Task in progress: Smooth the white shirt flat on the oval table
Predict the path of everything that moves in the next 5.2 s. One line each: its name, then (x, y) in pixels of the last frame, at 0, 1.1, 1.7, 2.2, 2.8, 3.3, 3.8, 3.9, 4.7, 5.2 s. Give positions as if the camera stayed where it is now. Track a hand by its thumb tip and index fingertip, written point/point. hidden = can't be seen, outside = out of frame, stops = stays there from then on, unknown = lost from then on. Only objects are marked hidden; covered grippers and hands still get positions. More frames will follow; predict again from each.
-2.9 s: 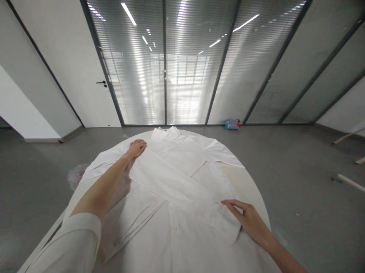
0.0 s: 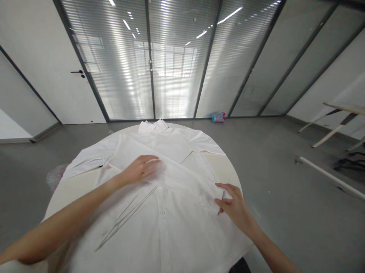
white long-sleeved shirt: (160, 193) (160, 192) (161, 188) stops
left hand: (156, 170)/(161, 162) (168, 166)/(172, 157) (138, 147)/(134, 141) (143, 124)/(142, 125) (146, 141)/(148, 138) (144, 138)/(146, 139) (142, 139)/(143, 134) (140, 140)/(143, 134) (140, 142)/(142, 135) (139, 142)/(140, 132)
right hand: (216, 197)/(216, 185) (175, 184)/(174, 170) (189, 200)/(185, 180) unknown

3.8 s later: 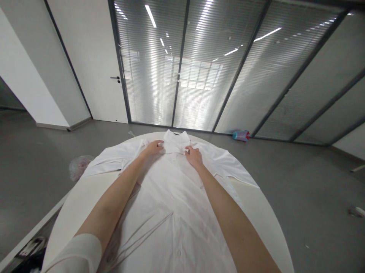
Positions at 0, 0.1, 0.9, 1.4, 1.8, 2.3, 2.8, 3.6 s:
left hand: (161, 148)/(163, 142) (159, 149)/(163, 143) (159, 151)/(162, 143) (157, 150)/(161, 141) (164, 149)/(170, 144) (169, 151)/(166, 141) (171, 153)/(172, 146) outside
right hand: (186, 151)/(185, 149) (187, 150)/(185, 149) (188, 148)/(187, 146) (186, 152)/(187, 147) (181, 149)/(181, 144) (178, 150)/(185, 144) (191, 145)/(191, 143) (212, 167)/(216, 170)

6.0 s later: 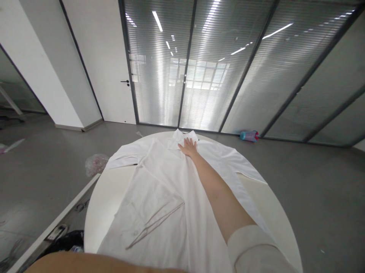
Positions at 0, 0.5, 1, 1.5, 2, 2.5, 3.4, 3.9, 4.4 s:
white long-sleeved shirt: (168, 206) (166, 206) (167, 206) (171, 200) (173, 207) (174, 208) (167, 203) (164, 205) (154, 219)
right hand: (178, 144)/(185, 139) (179, 142)/(184, 139) (178, 143)/(183, 139) (180, 153)/(181, 147) unknown

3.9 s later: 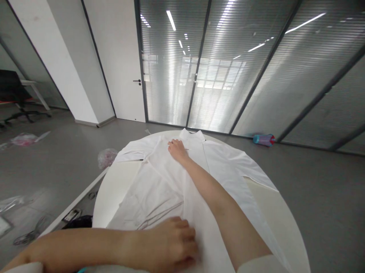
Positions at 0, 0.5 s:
white long-sleeved shirt: (165, 201) (156, 213)
left hand: (195, 265)/(192, 258) (126, 208)/(125, 201)
right hand: (169, 146)/(167, 145) (152, 152)/(154, 150)

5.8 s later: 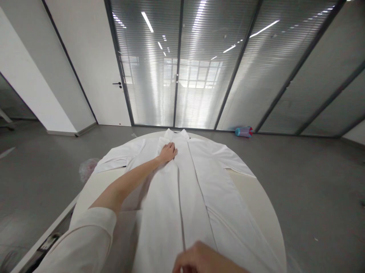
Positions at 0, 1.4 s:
white long-sleeved shirt: (174, 209) (175, 216)
left hand: (176, 149)/(175, 145) (192, 180)/(193, 167)

